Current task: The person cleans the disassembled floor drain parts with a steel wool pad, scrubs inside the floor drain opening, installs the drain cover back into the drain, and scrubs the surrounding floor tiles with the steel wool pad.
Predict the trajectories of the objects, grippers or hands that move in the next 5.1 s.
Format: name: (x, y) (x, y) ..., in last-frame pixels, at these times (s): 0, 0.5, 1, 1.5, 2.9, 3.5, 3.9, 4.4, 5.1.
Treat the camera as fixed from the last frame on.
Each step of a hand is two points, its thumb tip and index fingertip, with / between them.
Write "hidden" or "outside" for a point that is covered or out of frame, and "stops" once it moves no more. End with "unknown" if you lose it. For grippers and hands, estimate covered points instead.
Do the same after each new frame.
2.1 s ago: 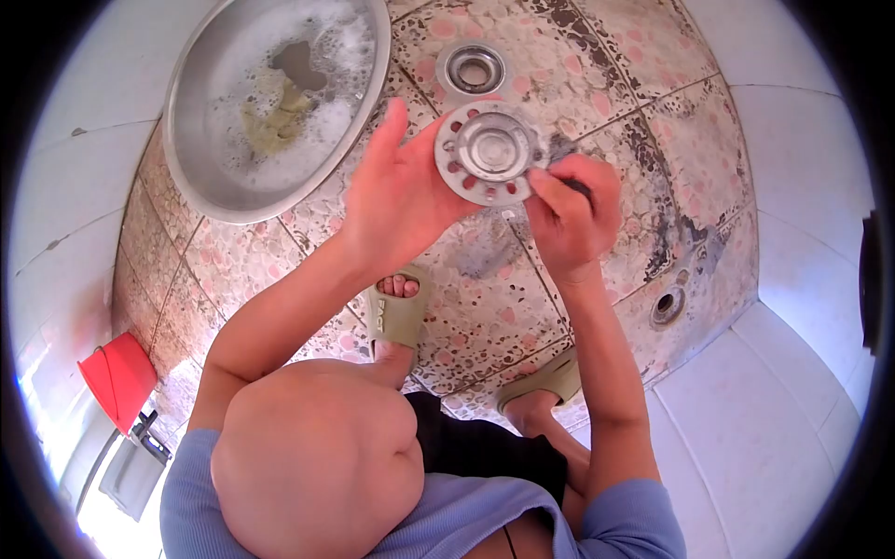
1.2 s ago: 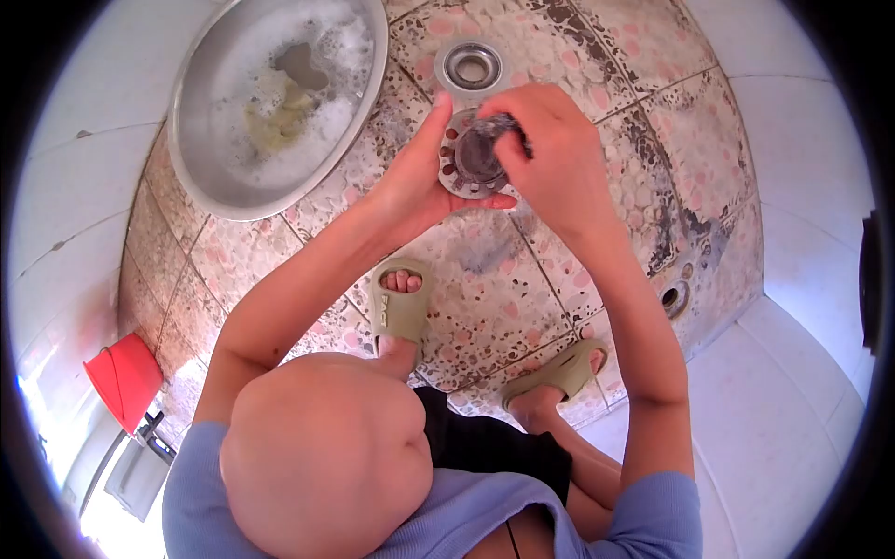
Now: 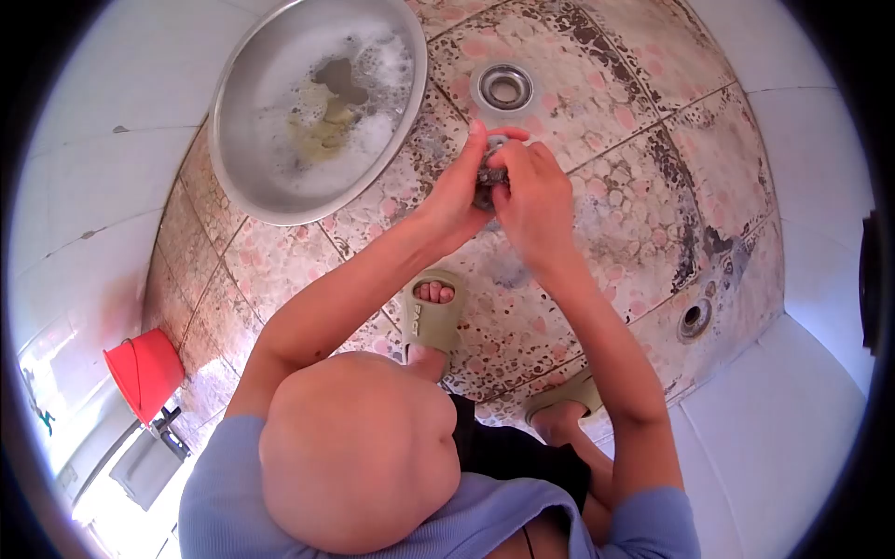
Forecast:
perforated round metal drain cover: (488, 170) (487, 159) (495, 152) (492, 163) (510, 179) (511, 181) (504, 174) stops
steel wool pad: (492, 176) (562, 180) (538, 237) (567, 179) (550, 189) (549, 191) (547, 197) (550, 183) (562, 185)
small round metal drain cap: hidden hidden hidden (473, 167) hidden hidden hidden hidden (438, 171)
left hand: (477, 123)/(526, 139) (457, 107)/(511, 119) (480, 123)/(500, 102) (491, 136)/(512, 145) (492, 178)/(479, 175) (495, 175)/(485, 172) (485, 165)/(478, 174) (487, 164)/(478, 176) (461, 166)/(458, 177)
right hand: (503, 185)/(502, 168) (553, 188)/(547, 160) (536, 232)/(532, 224) (538, 174)/(543, 162) (529, 181)/(543, 190) (525, 187)/(542, 197) (526, 178)/(539, 191) (528, 177)/(537, 177) (541, 181)/(560, 175)

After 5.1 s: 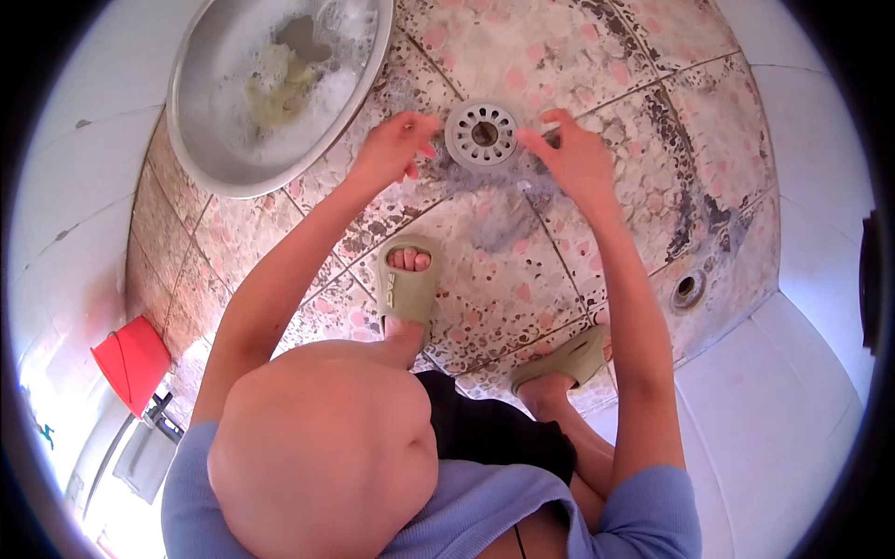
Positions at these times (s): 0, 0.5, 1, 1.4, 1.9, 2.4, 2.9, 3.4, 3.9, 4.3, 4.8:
steel wool pad: (550, 141) (494, 182) (506, 200) (517, 183) (511, 139) (508, 125) (499, 149) (499, 143) (490, 143) (496, 143) (514, 141)
small round metal drain cap: (408, 127) (460, 155) (477, 154) (476, 164) (480, 138) (482, 130) (482, 140) (487, 132) stops
left hand: (434, 121)/(431, 133) (441, 134)/(480, 132) (467, 161)/(462, 139) (476, 179)/(473, 165) (473, 142)/(469, 155) (466, 138)/(470, 113) (474, 138)/(475, 135) (465, 143)/(460, 121) (472, 132)/(459, 103) (471, 139)/(462, 106) (474, 141)/(472, 118)
right hand: (525, 137)/(548, 130) (465, 171)/(474, 154) (484, 167)/(483, 168) (490, 174)/(496, 160) (492, 134)/(500, 132) (496, 128)/(498, 128) (488, 156)/(496, 131) (485, 144)/(504, 125) (481, 147)/(497, 129) (485, 146)/(493, 123) (498, 134)/(498, 117)

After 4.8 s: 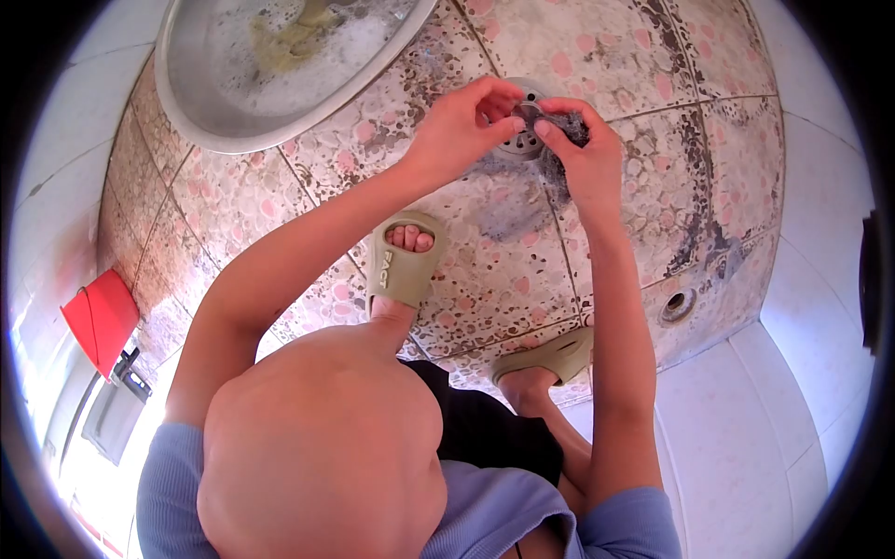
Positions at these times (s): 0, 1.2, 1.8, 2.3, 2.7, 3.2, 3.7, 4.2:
perforated round metal drain cover: (520, 123) (520, 123) (515, 111) (520, 121) (521, 122) (528, 126) (540, 117) (550, 127)
flanged metal drain body: (523, 117) (523, 117) (523, 117) (520, 123) (520, 123) (524, 127) (533, 118) (544, 128)
steel wool pad: (562, 138) (609, 181) (609, 181) (609, 181) (609, 181) (591, 184) (535, 131) (527, 149)
left hand: (514, 127)/(515, 100) (488, 105)/(474, 79) (505, 117)/(495, 98) (512, 120)/(501, 103) (514, 119)/(503, 99) (507, 101)/(508, 69) (505, 115)/(506, 106) (508, 122)/(508, 103)
right hand: (542, 125)/(546, 107) (520, 133)/(534, 106) (514, 132)/(526, 106) (535, 124)/(551, 112) (533, 124)/(547, 122) (584, 199)/(593, 177) (543, 155)/(538, 136) (535, 173)/(535, 153)

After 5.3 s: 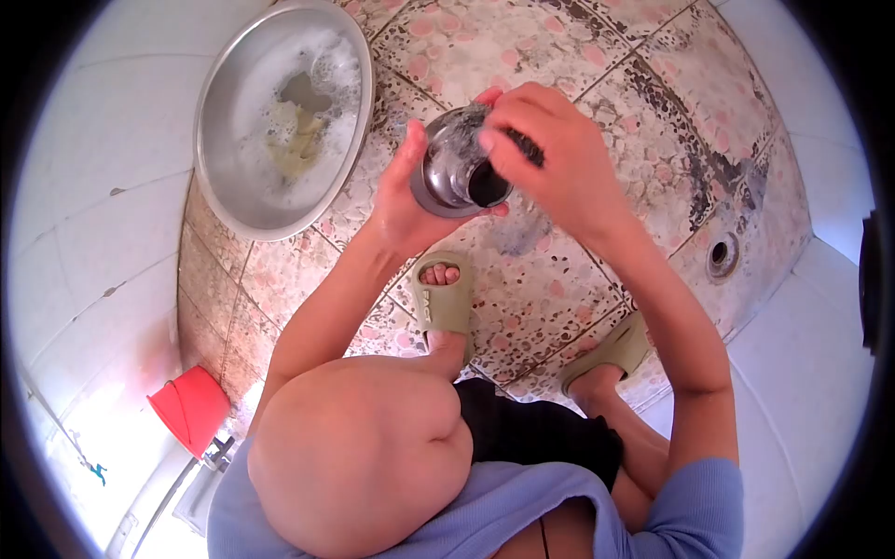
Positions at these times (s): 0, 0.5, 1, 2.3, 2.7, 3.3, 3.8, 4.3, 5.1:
perforated round metal drain cover: hidden hidden hidden hidden (593, 152) (653, 135) (654, 147) (643, 135) (638, 137)
flanged metal drain body: (460, 164) (442, 150) (435, 139) (502, 184) (657, 164) (697, 144) (697, 144) (658, 139) (627, 140)
steel wool pad: (509, 141) (435, 162) (424, 160) (549, 172) (752, 287) (744, 252) (714, 191) (676, 157) (674, 159)
left hand: (395, 111)/(492, 106) (391, 123)/(450, 109) (384, 114)/(448, 96) (469, 133)/(513, 141) (576, 172)/(648, 141) (632, 173)/(643, 96) (636, 177)/(663, 135) (635, 141)/(624, 101) (621, 141)/(605, 129)
right hand: (485, 147)/(490, 136) (445, 192)/(453, 173) (451, 193)/(451, 176) (570, 191)/(564, 180) (746, 290)/(754, 283) (741, 252)/(747, 240) (703, 190)/(707, 172) (661, 142)/(663, 138) (654, 148)/(656, 141)

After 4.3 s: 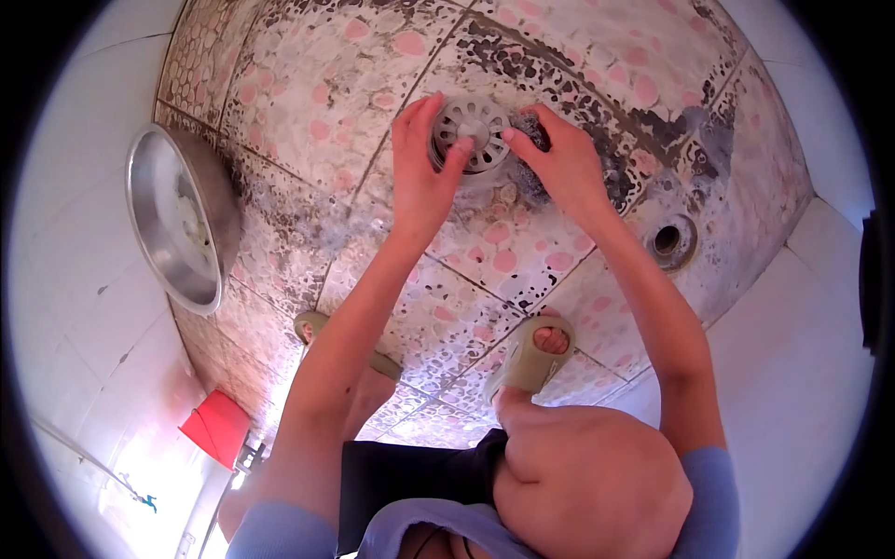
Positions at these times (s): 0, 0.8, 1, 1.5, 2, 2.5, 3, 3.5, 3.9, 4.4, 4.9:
perforated round metal drain cover: (471, 136) (470, 140) (470, 138) (472, 138) (477, 139) (490, 143) (505, 149) stops
flanged metal drain body: (473, 145) (471, 141) (473, 141) (488, 134) stops
steel wool pad: (529, 151) (531, 155) (533, 156) (537, 145) (538, 142) (726, 252) (690, 268) (669, 246) (698, 223) (648, 249) (678, 294)
left hand: (466, 147)/(434, 100) (448, 152)/(436, 138) (449, 148)/(438, 145) (441, 130)/(438, 142) (453, 124)/(433, 130) (530, 172)/(543, 107) (509, 181)/(533, 122) (517, 161)/(538, 114) stops
right hand: (506, 134)/(525, 120) (499, 145)/(517, 126) (500, 145)/(517, 124) (502, 136)/(517, 118) (505, 132)/(523, 117) (714, 239)/(731, 242) (687, 271)/(697, 263) (656, 267)/(649, 260) (698, 230)/(699, 219) (650, 255)/(647, 247) (666, 302)/(669, 297)

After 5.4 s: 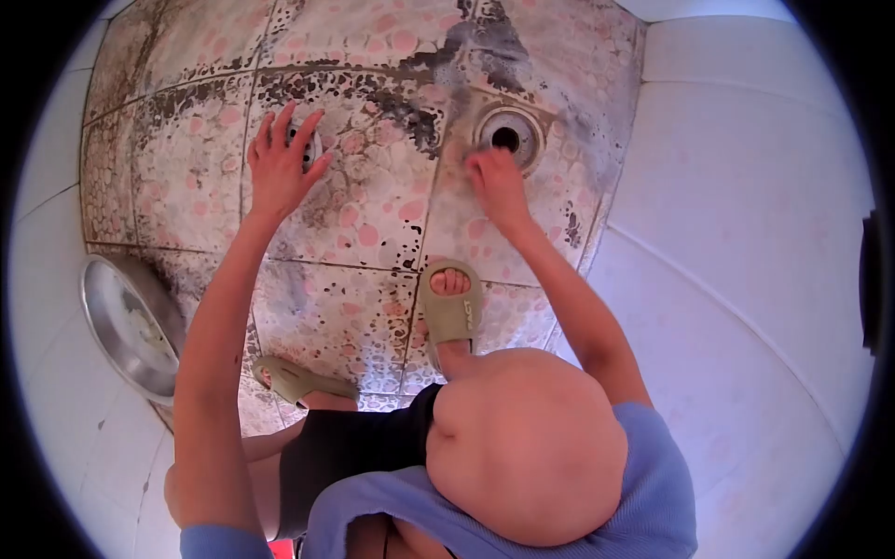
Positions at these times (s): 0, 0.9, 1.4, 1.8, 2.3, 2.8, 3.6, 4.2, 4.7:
steel wool pad: (475, 158) (508, 160) (565, 157) (553, 140) (495, 106) (515, 114) (503, 131) (506, 132) (491, 134)
right hand: (476, 176)/(476, 170) (510, 173)/(506, 172) (558, 174)/(553, 168) (545, 153)/(545, 150) (496, 116)/(493, 108) (511, 135)/(505, 121) (501, 129)/(509, 117) (506, 148)/(514, 129) (498, 145)/(491, 138)

